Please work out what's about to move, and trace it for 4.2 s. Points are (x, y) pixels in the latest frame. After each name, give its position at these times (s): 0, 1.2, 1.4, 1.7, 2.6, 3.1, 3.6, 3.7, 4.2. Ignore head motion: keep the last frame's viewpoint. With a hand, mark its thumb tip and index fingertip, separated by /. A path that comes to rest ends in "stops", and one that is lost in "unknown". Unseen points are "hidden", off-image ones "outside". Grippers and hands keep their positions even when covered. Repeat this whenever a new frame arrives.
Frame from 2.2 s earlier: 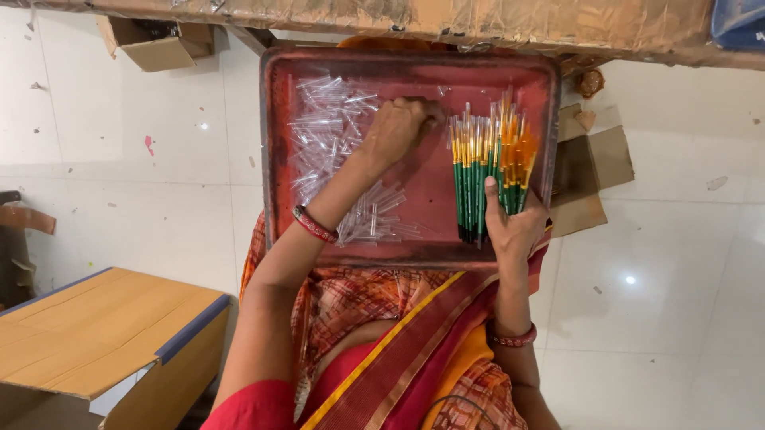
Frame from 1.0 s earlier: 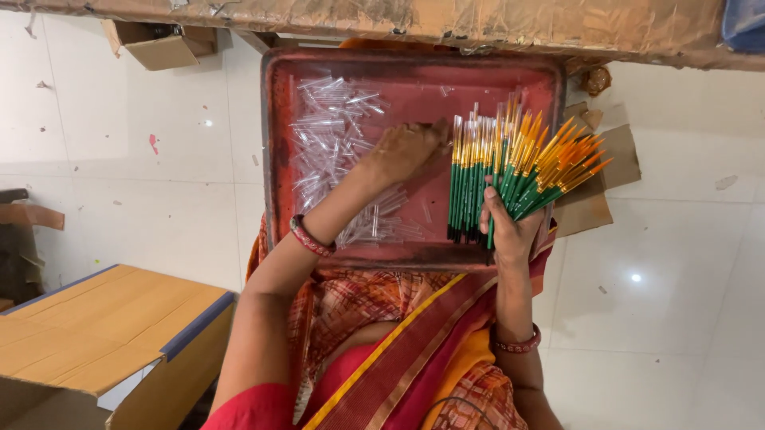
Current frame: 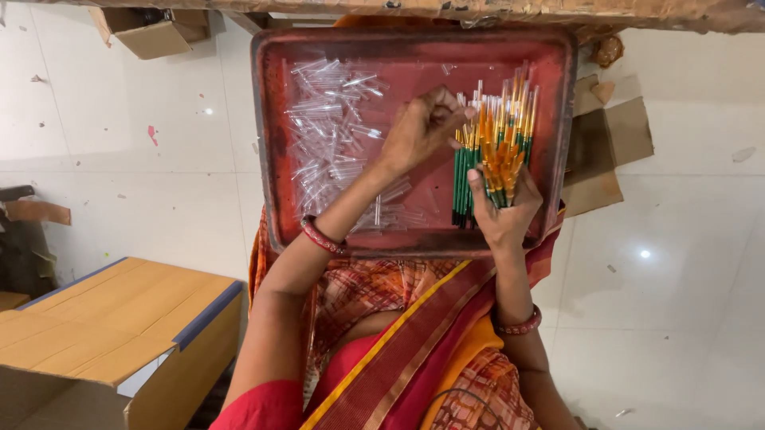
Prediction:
bunch of green paintbrushes with orange bristles: (502, 171) (548, 161) (548, 161) (548, 161) (560, 170) (574, 165) (532, 206) (534, 206) (536, 182)
clear plastic brush cap: hidden hidden hidden hidden hidden (431, 150) (462, 82) (465, 86) hidden
left hand: (467, 117)/(464, 120) (402, 152)/(407, 143) (391, 129)/(392, 118) (393, 157)/(382, 147) (392, 185)/(385, 178) (431, 153)/(438, 143) (454, 99)/(478, 90) (457, 105)/(479, 96) (456, 145)/(453, 125)
right hand: (473, 175)/(489, 166) (498, 160)/(501, 163) (499, 162)/(501, 167) (498, 161)/(500, 168) (508, 169)/(515, 168) (522, 176)/(523, 169) (477, 209)/(487, 198) (478, 207)/(487, 197) (495, 179)/(501, 174)

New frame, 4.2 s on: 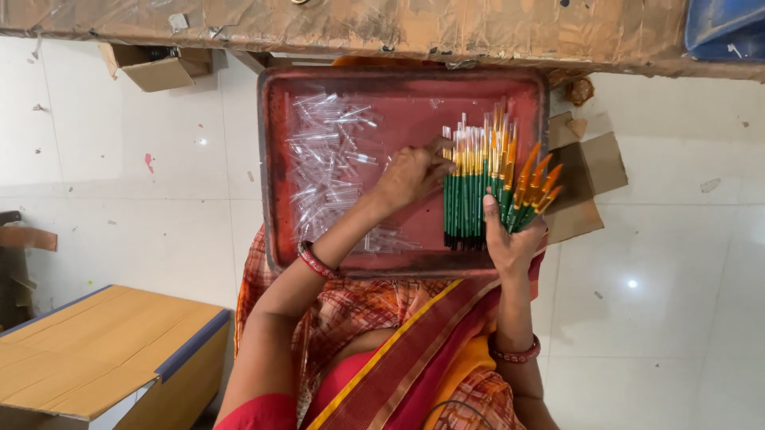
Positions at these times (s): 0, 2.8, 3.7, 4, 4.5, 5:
bunch of green paintbrushes with orange bristles: (526, 199) (624, 329) (536, 191) (540, 190) (534, 185) (482, 197)
left hand: (451, 165)/(448, 147) (463, 252)/(467, 241) (416, 133)/(438, 131) (416, 138)/(427, 135) (394, 171)/(386, 161) (378, 188)/(366, 183)
right hand: (487, 196)/(493, 192) (562, 318)/(550, 294) (494, 186)/(491, 184) (498, 187)/(496, 184) (493, 185)/(498, 179) (451, 209)/(446, 202)

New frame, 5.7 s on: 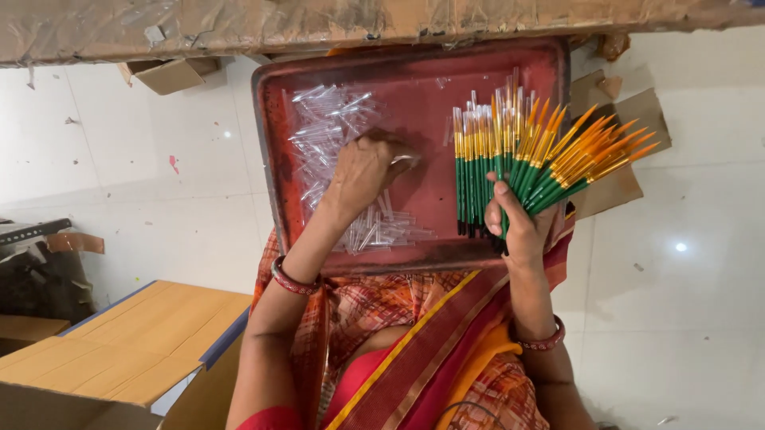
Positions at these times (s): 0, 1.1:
bunch of green paintbrushes with orange bristles: (558, 166) (509, 197)
clear plastic brush cap: (404, 159) (439, 132)
left hand: (406, 158)/(413, 151) (435, 140)/(443, 135)
right hand: (503, 184)/(505, 176) (460, 207)/(462, 201)

